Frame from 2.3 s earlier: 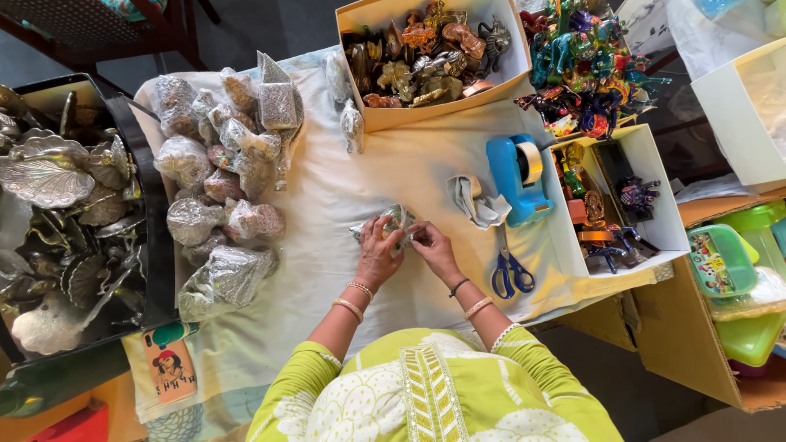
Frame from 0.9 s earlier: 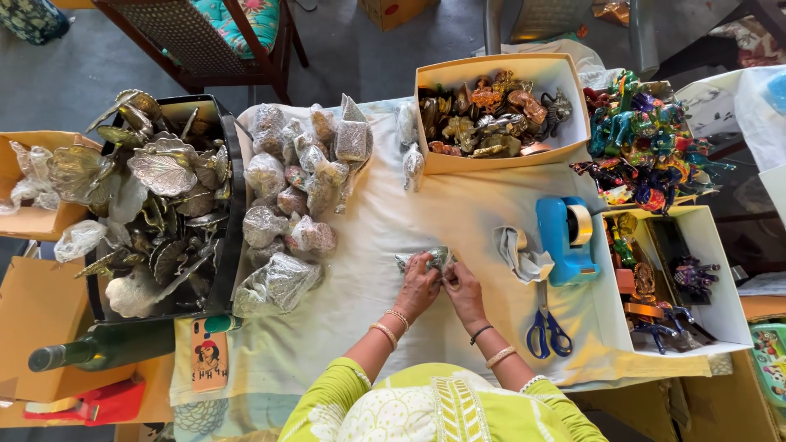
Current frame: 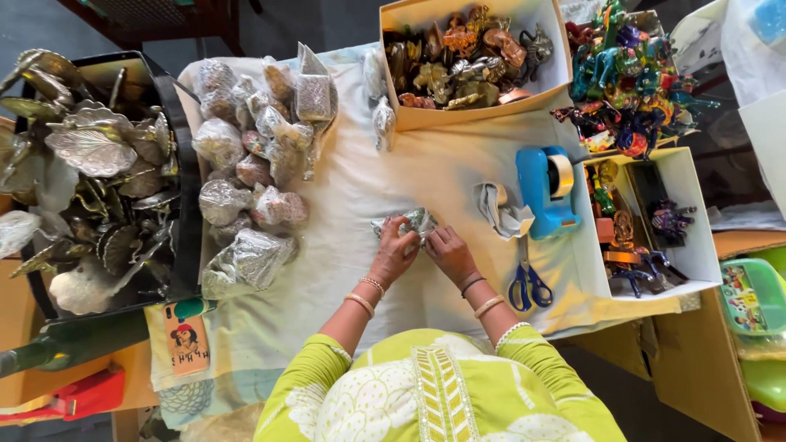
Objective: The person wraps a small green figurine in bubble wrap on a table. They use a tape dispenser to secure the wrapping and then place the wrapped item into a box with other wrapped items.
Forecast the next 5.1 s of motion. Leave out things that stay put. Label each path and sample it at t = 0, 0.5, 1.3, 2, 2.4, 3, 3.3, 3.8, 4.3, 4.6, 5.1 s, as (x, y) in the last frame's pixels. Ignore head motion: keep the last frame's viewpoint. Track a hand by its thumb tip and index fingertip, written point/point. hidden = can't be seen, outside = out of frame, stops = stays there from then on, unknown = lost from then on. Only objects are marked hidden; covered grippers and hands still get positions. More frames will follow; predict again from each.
right hand: (428, 243)/(430, 239) (426, 241)/(428, 237) (432, 258)/(428, 237) (432, 259)/(425, 238) (436, 257)/(426, 238) (436, 259)/(428, 239) (436, 258)/(428, 240) (579, 219)/(582, 211) (574, 212)/(573, 211) (576, 215)/(576, 217) (579, 226)/(577, 227)

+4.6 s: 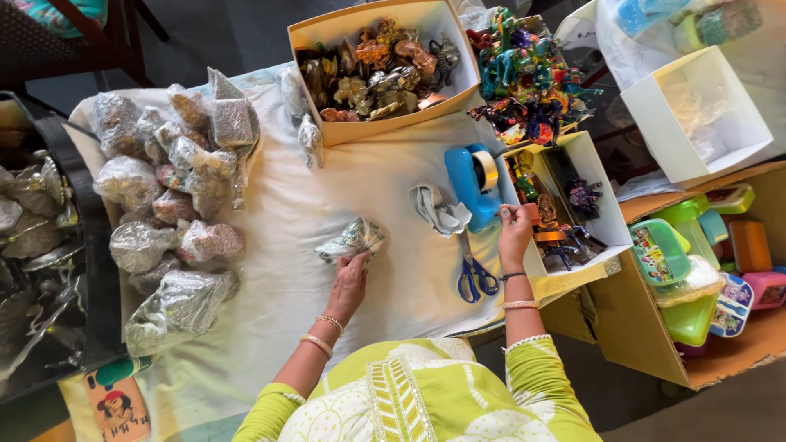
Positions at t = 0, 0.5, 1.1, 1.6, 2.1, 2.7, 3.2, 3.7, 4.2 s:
right hand: (501, 207)/(502, 208) (506, 216)/(504, 217) (491, 230)/(491, 232) (386, 258)/(388, 258) (368, 253)/(375, 252) (376, 266)/(380, 251) (378, 251)/(379, 250) (368, 252)/(375, 242) (364, 253)/(371, 240)

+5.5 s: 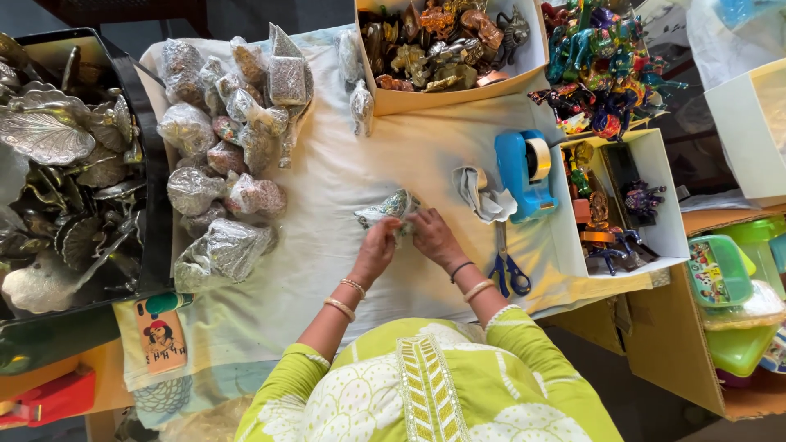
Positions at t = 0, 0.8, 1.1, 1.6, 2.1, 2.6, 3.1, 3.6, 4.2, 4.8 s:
left hand: (390, 236)/(396, 221) (388, 245)/(394, 237) (386, 246)/(393, 239) (386, 245)/(395, 238) (382, 249)/(400, 235) (385, 247)/(398, 237) (399, 238)/(394, 232) (393, 243)/(392, 239) (395, 247)/(393, 240) (391, 234)/(394, 220)
right hand: (417, 234)/(408, 219) (400, 246)/(400, 243) (399, 246)/(399, 242) (403, 244)/(399, 239) (404, 244)/(395, 238) (405, 248)/(396, 238) (525, 212)/(524, 204) (544, 196)/(551, 196) (552, 200)/(551, 202) (545, 216)/(548, 218)

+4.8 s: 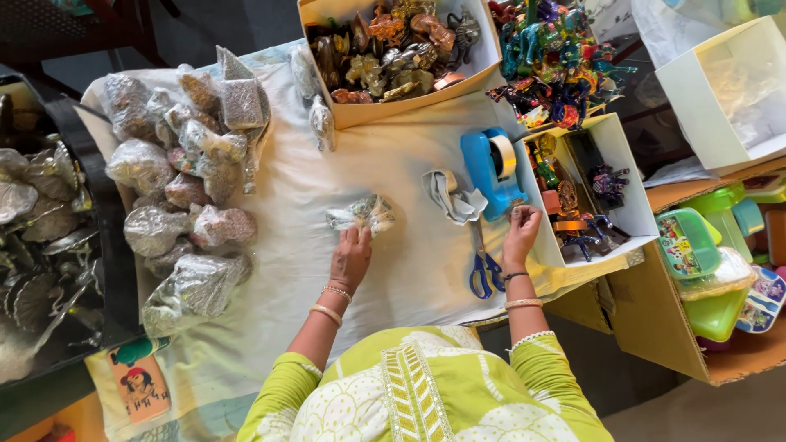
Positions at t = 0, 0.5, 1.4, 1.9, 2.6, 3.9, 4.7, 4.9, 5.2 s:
left hand: (367, 243)/(367, 229) (355, 228)/(351, 210) (344, 231)/(336, 213) (347, 235)/(338, 217) (350, 235)/(341, 219) (343, 240)/(344, 215) (347, 246)/(358, 222) (345, 246)/(356, 223) (347, 243)/(356, 230)
right hand: (516, 207)/(520, 208) (512, 206)/(516, 206) (371, 219)/(371, 220) (346, 221)/(352, 222) (351, 226)/(350, 220) (351, 233)/(347, 226) (380, 209)/(376, 208) stops

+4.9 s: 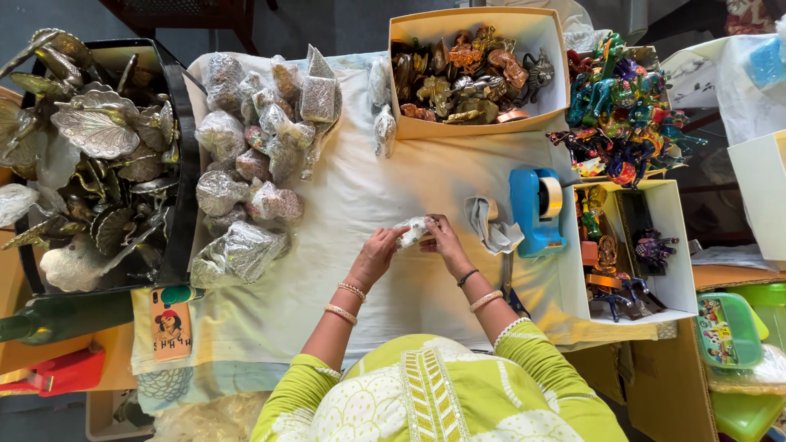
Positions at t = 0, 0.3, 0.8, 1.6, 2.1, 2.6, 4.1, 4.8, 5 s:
small green figurine in bubble wrap: (413, 230) (412, 228) (402, 243) (377, 231) (321, 202) (335, 198) (300, 209) (302, 215) (314, 201)
left hand: (391, 246)/(408, 227) (393, 244)/(405, 233) (376, 254)/(372, 236) (360, 245)/(356, 235) (316, 223)/(307, 213) (334, 217)/(328, 193) (314, 231)/(302, 220) (311, 245)/(305, 231) (322, 230)/(317, 217)
right hand: (429, 220)/(425, 218) (426, 221)/(424, 218) (423, 232)/(425, 222) (427, 228)/(424, 216) (427, 249)/(428, 228) stops

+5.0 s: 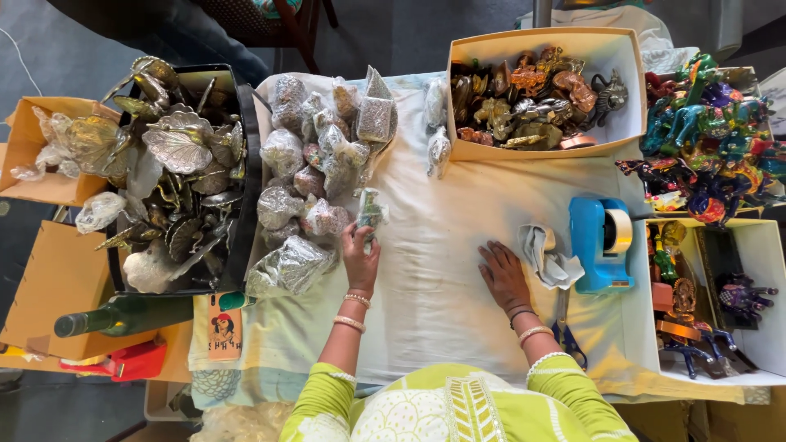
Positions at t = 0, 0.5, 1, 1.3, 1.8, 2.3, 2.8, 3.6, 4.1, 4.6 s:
small green figurine in bubble wrap: (368, 212) (393, 170) (408, 164) (406, 160) (400, 140) (404, 125) stops
left hand: (374, 240)/(370, 228) (397, 195)/(395, 182) (402, 183)/(398, 161) (406, 180)/(396, 147) (410, 154)/(393, 136) (419, 132)/(400, 124) (419, 131)/(403, 121) (428, 233)/(416, 208) (390, 362)/(381, 331) (379, 374)/(369, 348)
right hand: (482, 266)/(481, 248) (483, 267)/(483, 249) (482, 267)/(482, 249) (483, 266)/(482, 248) (484, 267)/(484, 248) (485, 266)/(485, 247) (484, 266)/(485, 247) (483, 265)/(483, 247) (478, 271)/(478, 253) (531, 272)/(541, 253)

